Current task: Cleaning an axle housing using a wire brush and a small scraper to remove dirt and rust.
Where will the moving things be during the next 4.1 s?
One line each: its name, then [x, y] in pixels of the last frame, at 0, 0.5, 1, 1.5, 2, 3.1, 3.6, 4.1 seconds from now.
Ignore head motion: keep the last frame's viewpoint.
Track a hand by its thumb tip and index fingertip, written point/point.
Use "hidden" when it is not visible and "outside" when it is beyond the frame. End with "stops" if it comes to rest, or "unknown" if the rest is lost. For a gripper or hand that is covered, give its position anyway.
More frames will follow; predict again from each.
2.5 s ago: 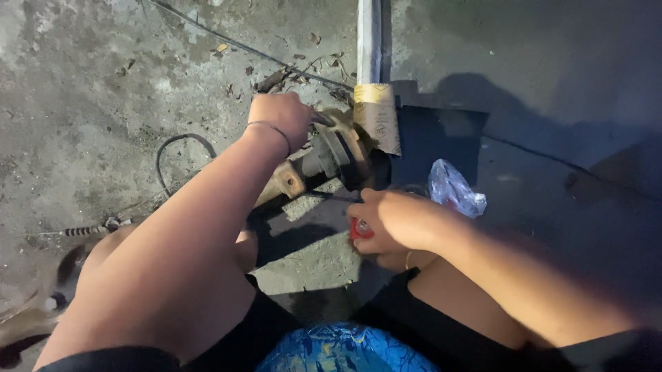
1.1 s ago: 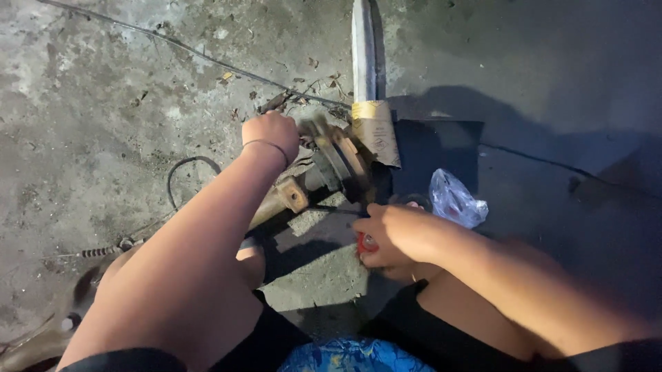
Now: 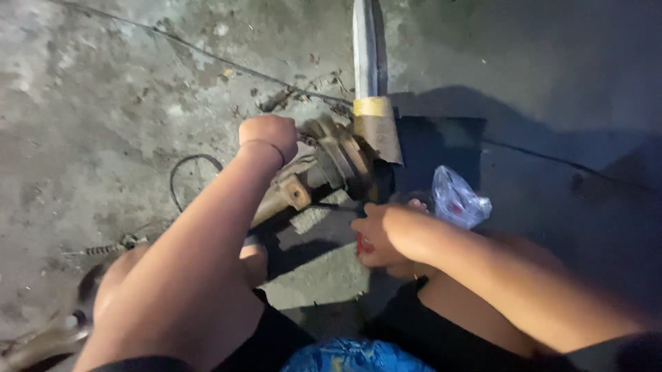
red wire cup brush: [363, 244] [376, 210] [348, 151] [340, 128] [328, 122] [337, 121] [331, 121] [353, 152]
flat wooden-handled paintbrush: [311, 130] [286, 117] [286, 163] [267, 145] [286, 172] [294, 163] [291, 177] [289, 176]
left hand: [289, 142]/[285, 148] [261, 123]/[252, 135] [261, 200]/[242, 208] [258, 192]/[232, 185] [262, 185]/[243, 205] [260, 180]/[248, 188] [267, 190]/[250, 193] [259, 196]/[250, 193]
right hand: [360, 258]/[360, 233] [382, 230]/[386, 211] [344, 164]/[342, 138] [336, 141]/[338, 126] [320, 130]/[331, 123] [327, 127]/[334, 123] [321, 128]/[332, 124] [349, 165]/[350, 140]

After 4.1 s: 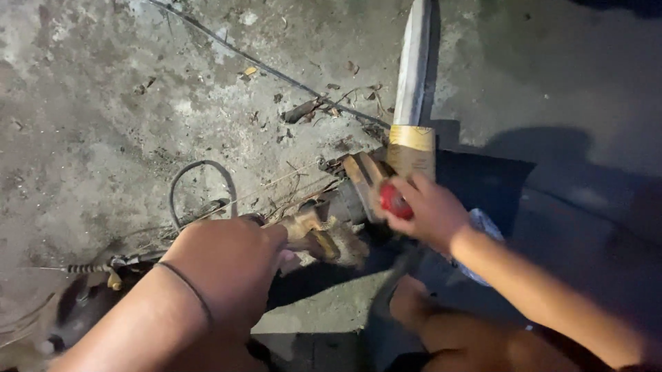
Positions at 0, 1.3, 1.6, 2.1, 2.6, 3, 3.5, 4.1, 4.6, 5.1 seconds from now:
red wire cup brush: [392, 199] [365, 163] [373, 165] [402, 247] [381, 205] [350, 149] [384, 238] [424, 143] [440, 162] [451, 169]
flat wooden-handled paintbrush: [320, 244] [325, 258] [327, 239] [329, 246] [323, 242] [330, 235] [321, 252] [373, 231] [389, 228] [378, 263]
left hand: [281, 269]/[268, 259] [294, 354]/[275, 293] [304, 284]/[277, 267] [299, 298]/[273, 275] [294, 339]/[270, 276] [292, 252]/[270, 256] [290, 311]/[263, 282] [350, 225]/[330, 223] [354, 221]/[337, 225] [358, 260]/[360, 255]
right hand: [385, 215]/[389, 183] [354, 171]/[369, 158] [361, 171]/[369, 166] [394, 259]/[401, 246] [372, 221]/[375, 188] [342, 159]/[350, 157] [378, 252]/[381, 228] [419, 145]/[426, 128] [438, 167]/[445, 151] [450, 173]/[452, 154]

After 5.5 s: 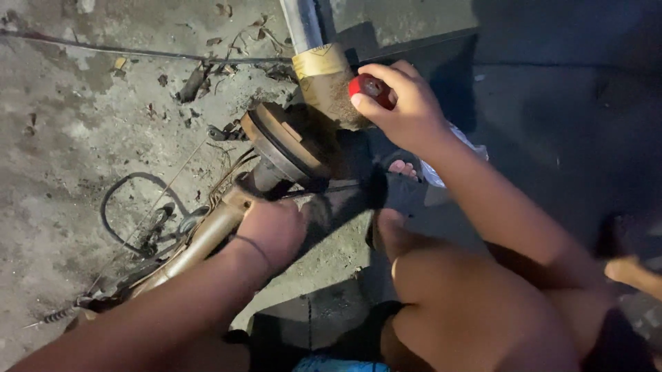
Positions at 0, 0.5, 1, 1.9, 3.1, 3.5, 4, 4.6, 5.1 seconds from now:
red wire cup brush: [363, 92] [353, 96] [346, 102] [331, 98] [288, 164] [246, 113] [289, 160] [316, 187] [250, 110]
flat wooden-handled paintbrush: [317, 211] [324, 216] [333, 220] [239, 134] [183, 112] [166, 93] [201, 104] [193, 105] [173, 93]
left hand: [288, 227]/[293, 220] [301, 231]/[301, 239] [302, 239]/[296, 245] [211, 163]/[214, 164] [149, 148]/[163, 132] [128, 135]/[145, 129] [174, 137]/[175, 137] [166, 135]/[168, 134] [150, 130]/[159, 129]
right hand: [358, 100]/[360, 75] [347, 107]/[349, 79] [341, 109]/[343, 83] [329, 110]/[330, 78] [288, 183]/[274, 149] [243, 125]/[250, 114] [289, 177]/[277, 144] [314, 199]/[303, 168] [248, 131]/[253, 103]

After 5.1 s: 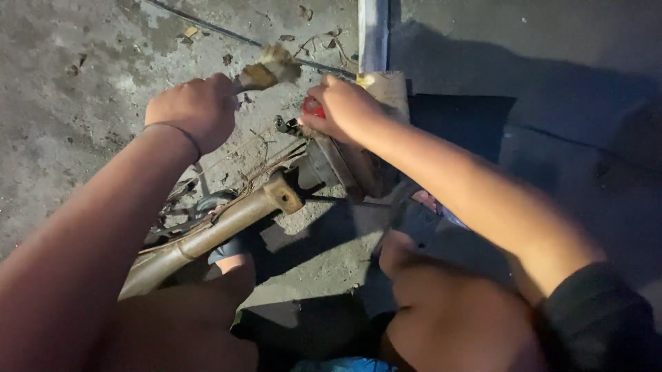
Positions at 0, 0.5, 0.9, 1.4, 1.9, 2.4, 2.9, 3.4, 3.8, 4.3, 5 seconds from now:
red wire cup brush: [313, 110] [365, 204] [318, 110] [357, 176] [337, 128] [329, 125] [376, 185] [321, 102] [410, 162] [417, 159] [419, 161]
flat wooden-handled paintbrush: [258, 76] [288, 103] [259, 82] [270, 109] [264, 112] [266, 111] [272, 128] [287, 194] [341, 186] [316, 124] [297, 96]
left hand: [228, 105]/[230, 106] [252, 125]/[253, 123] [235, 97]/[231, 107] [237, 128]/[239, 118] [233, 130]/[234, 121] [232, 126]/[235, 119] [242, 138]/[225, 140] [243, 217]/[231, 220] [306, 189]/[302, 188] [277, 130]/[266, 144] [281, 122]/[269, 129]
right hand: [307, 129]/[316, 104] [359, 221]/[358, 200] [307, 121]/[313, 102] [354, 193]/[351, 165] [333, 140]/[338, 113] [325, 133]/[326, 112] [374, 197]/[375, 186] [311, 122]/[316, 104] [403, 176]/[410, 151] [412, 169]/[420, 147] [416, 167]/[424, 149]

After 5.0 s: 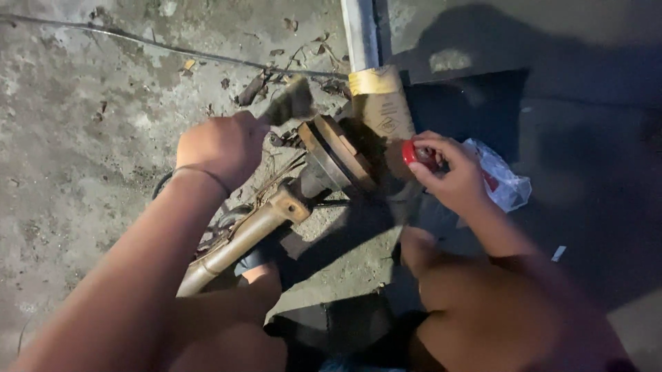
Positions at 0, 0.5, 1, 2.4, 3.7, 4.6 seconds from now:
red wire cup brush: [413, 155] [418, 150] [415, 144] [345, 166] [286, 122] [289, 117]
flat wooden-handled paintbrush: [279, 110] [300, 143] [316, 165] [259, 215] [304, 222] [301, 216]
left hand: [267, 138]/[259, 145] [263, 159]/[261, 168] [266, 172]/[268, 178] [259, 250]/[260, 262] [288, 253]/[297, 246] [283, 243]/[288, 242]
right hand: [410, 162]/[416, 142] [419, 158]/[424, 139] [424, 151]/[426, 130] [342, 174]/[336, 150] [277, 128]/[283, 104] [281, 127]/[285, 106]

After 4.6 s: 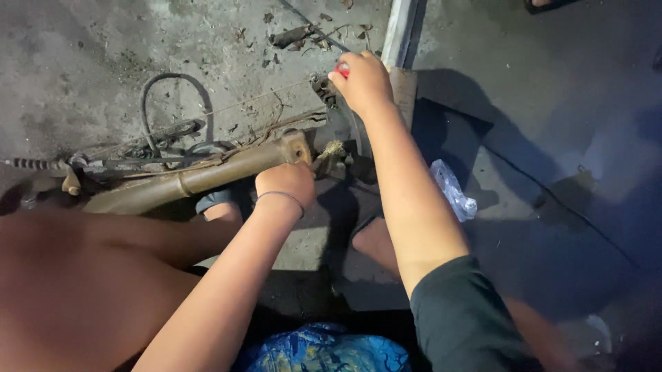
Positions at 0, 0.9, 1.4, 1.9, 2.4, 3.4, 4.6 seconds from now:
red wire cup brush: [341, 72] [348, 78] [375, 165] [340, 72] [378, 163] [368, 122] [418, 167]
flat wooden-handled paintbrush: [324, 160] [324, 156] [327, 163] [326, 160] [331, 162] [324, 136] [366, 135]
left hand: [300, 178]/[298, 182] [305, 178]/[299, 178] [306, 179]/[302, 185] [303, 178]/[302, 186] [306, 179]/[305, 188] [304, 157]/[290, 162] [353, 123]/[341, 123]
right hand: [331, 78]/[341, 63] [335, 82]/[350, 66] [364, 168]/[382, 154] [330, 75]/[341, 62] [363, 169]/[383, 160] [349, 122]/[376, 107] [424, 158]/[428, 165]

